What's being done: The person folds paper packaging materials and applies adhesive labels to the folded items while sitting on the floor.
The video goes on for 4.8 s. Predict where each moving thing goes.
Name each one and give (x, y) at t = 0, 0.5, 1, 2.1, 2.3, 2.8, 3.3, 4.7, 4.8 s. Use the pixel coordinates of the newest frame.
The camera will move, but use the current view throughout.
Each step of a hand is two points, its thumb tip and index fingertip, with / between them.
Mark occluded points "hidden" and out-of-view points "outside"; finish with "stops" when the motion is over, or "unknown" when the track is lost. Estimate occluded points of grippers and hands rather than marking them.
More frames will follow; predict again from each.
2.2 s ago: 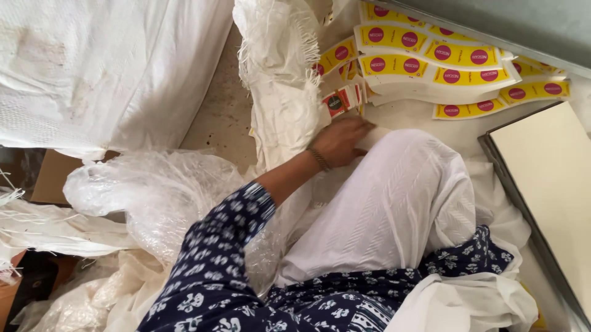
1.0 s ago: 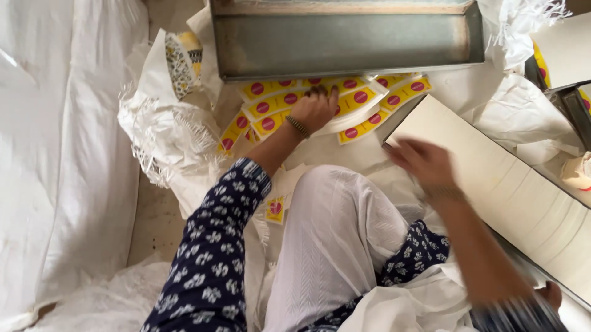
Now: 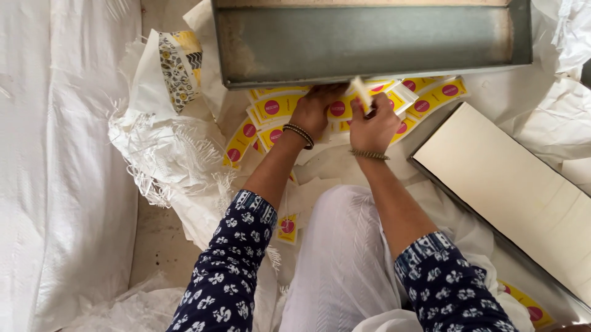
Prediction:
stack of yellow paper labels: (351, 103) (357, 97) (451, 134) outside outside outside (352, 325) outside hidden
left hand: (327, 103)/(346, 82) (319, 96)/(339, 82) (320, 99)/(345, 85) (318, 279)/(311, 237) (324, 255)/(328, 243) (310, 262)/(303, 231) (329, 262)/(334, 258) (455, 292)/(485, 301) (558, 324)/outside
right hand: (353, 103)/(365, 104) (350, 100)/(357, 102) (432, 126)/(441, 121) (339, 273)/(340, 265) (343, 271)/(351, 262) (362, 269)/(362, 256) (440, 285)/(420, 268) outside outside

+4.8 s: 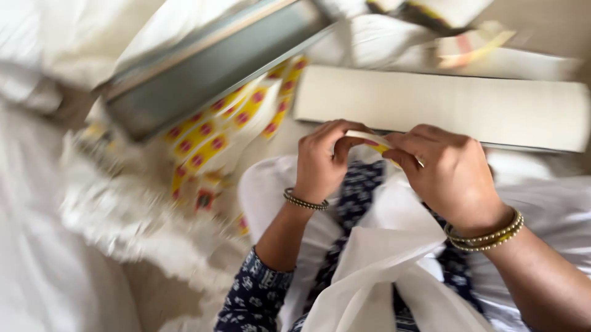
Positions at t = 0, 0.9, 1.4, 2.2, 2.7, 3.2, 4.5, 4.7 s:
stack of yellow paper labels: (380, 145) (589, 119) (574, 120) outside outside outside outside outside
thin stack of yellow paper labels: hidden hidden hidden hidden hidden hidden outside (590, 266)
left hand: (347, 138)/(362, 128) (575, 118)/(588, 57) (581, 113)/(586, 50) (590, 134)/outside outside (587, 226)/outside outside outside
right hand: (389, 154)/(390, 142) outside (574, 110)/(580, 112) outside outside outside outside outside

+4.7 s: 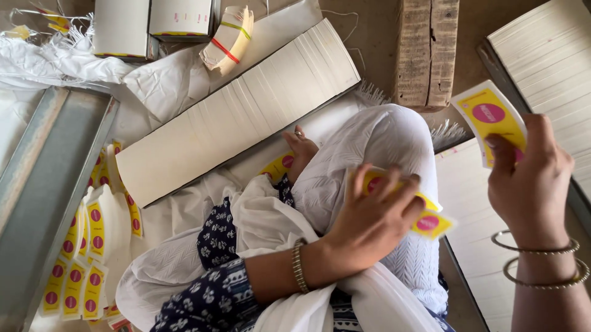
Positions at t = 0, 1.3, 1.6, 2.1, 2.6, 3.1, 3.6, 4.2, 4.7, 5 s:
stack of yellow paper labels: (499, 127) (421, 146) (382, 151) (389, 109) (343, 38) (332, 43) (337, 40) (338, 47) stops
thin stack of yellow paper labels: (404, 203) (255, 166) (248, 166) stops
left hand: (409, 222)/(413, 207) (252, 168)/(237, 149) (334, 165)/(327, 120) (338, 99)/(335, 82) (331, 40)/outside (337, 37)/outside (335, 37)/outside stops
right hand: (491, 135)/(514, 129) (430, 157)/(435, 147) (396, 157)/(394, 144) (382, 100)/(388, 86) (332, 15)/(343, 10) (327, 26)/(331, 22) (349, 54)/(352, 37) (347, 66)/(350, 40) (348, 68)/(353, 65) (333, 28)/(341, 27)

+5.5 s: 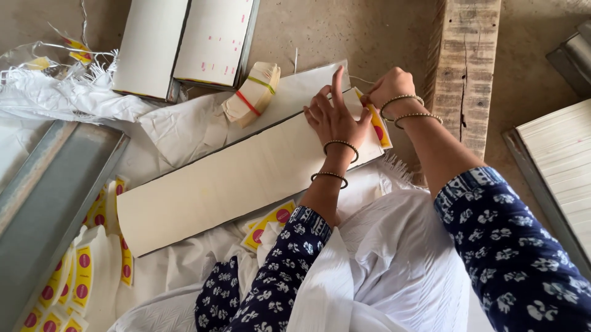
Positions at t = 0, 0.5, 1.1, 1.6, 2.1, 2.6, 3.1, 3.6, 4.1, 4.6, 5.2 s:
rubber-banded paper bundle: (252, 94) (252, 94) (252, 94) (252, 94) (252, 94) (252, 94) (252, 94) (263, 74) (354, 50) (372, 95) (267, 60)
left hand: (371, 110)/(339, 70) (366, 113)/(338, 69) (369, 106)/(338, 69) (369, 111)/(339, 70) (364, 111)/(340, 70) (363, 112)/(339, 72) (337, 112)/(327, 85) (275, 84)/(256, 53) (367, 74)/(359, 41) (381, 133)/(388, 103) (287, 84)/(269, 64)
right hand: (363, 101)/(370, 97) (386, 138)/(386, 134) (368, 101)/(374, 102) (368, 101)/(373, 100) (383, 131)/(387, 129) (383, 138)/(386, 136) (383, 124)/(394, 118) (442, 24)/(435, 26) (475, 15)/(463, 18) (492, 11)/(481, 13) (429, 16)/(424, 25)

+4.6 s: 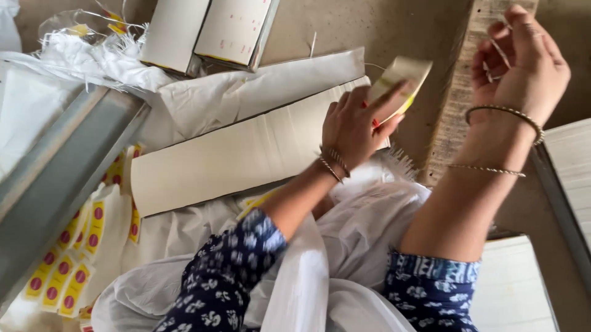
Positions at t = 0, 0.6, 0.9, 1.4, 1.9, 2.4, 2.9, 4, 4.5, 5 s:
thin stack of yellow paper labels: (259, 200) (259, 200) (259, 200) (251, 229) outside (406, 298) (412, 321) (410, 331) (408, 330) outside
rubber-banded paper bundle: (395, 92) (293, 47) (265, 89) stops
left hand: (396, 133)/(406, 102) (307, 72)/(291, 51) (242, 216)/(240, 213) (246, 226)/(245, 219) (351, 303)/(354, 301) (263, 223)/(263, 219) (385, 277)/(390, 272) (367, 308)/(381, 309) (375, 302)/(395, 296) (375, 329)/(376, 308)
right hand: (534, 12)/(522, 13) (462, 12)/(455, 22) (295, 147)/(305, 149) (272, 226)/(261, 204) outside/(400, 330) (430, 318)/(441, 292) (460, 318)/(447, 292) outside outside/(449, 328) outside

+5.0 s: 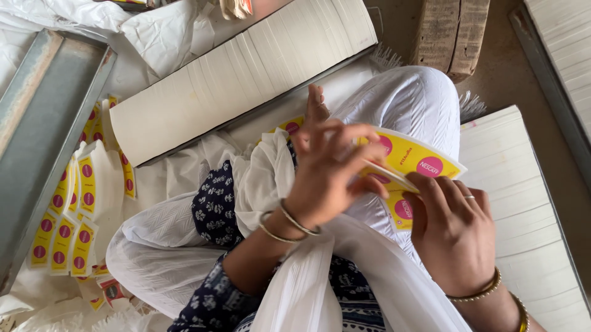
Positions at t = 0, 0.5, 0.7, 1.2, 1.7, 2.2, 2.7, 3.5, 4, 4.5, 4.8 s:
thin stack of yellow paper labels: (397, 183) (414, 180) (419, 130) (400, 118) (408, 123) (422, 135) (396, 126) (404, 130) (394, 136) (397, 115) outside
few yellow paper labels: (406, 154) (274, 92) (256, 132) (246, 135) stops
left hand: (380, 168)/(380, 145) (261, 100)/(256, 94) (242, 124)/(235, 112) (321, 119)/(328, 75) (379, 131)/(363, 83) (393, 131)/(393, 94) (367, 134)/(350, 83) (379, 122)/(389, 112) (379, 127)/(382, 124) (347, 94)/(333, 67) outside
right hand: (406, 198)/(413, 173) (429, 183)/(433, 169) (444, 136)/(448, 126) (426, 126)/(425, 117) (421, 131)/(420, 118) (551, 151)/(493, 125) (417, 135)/(421, 121) (421, 139)/(417, 125) (419, 145)/(418, 125) (415, 95)/(420, 78) outside

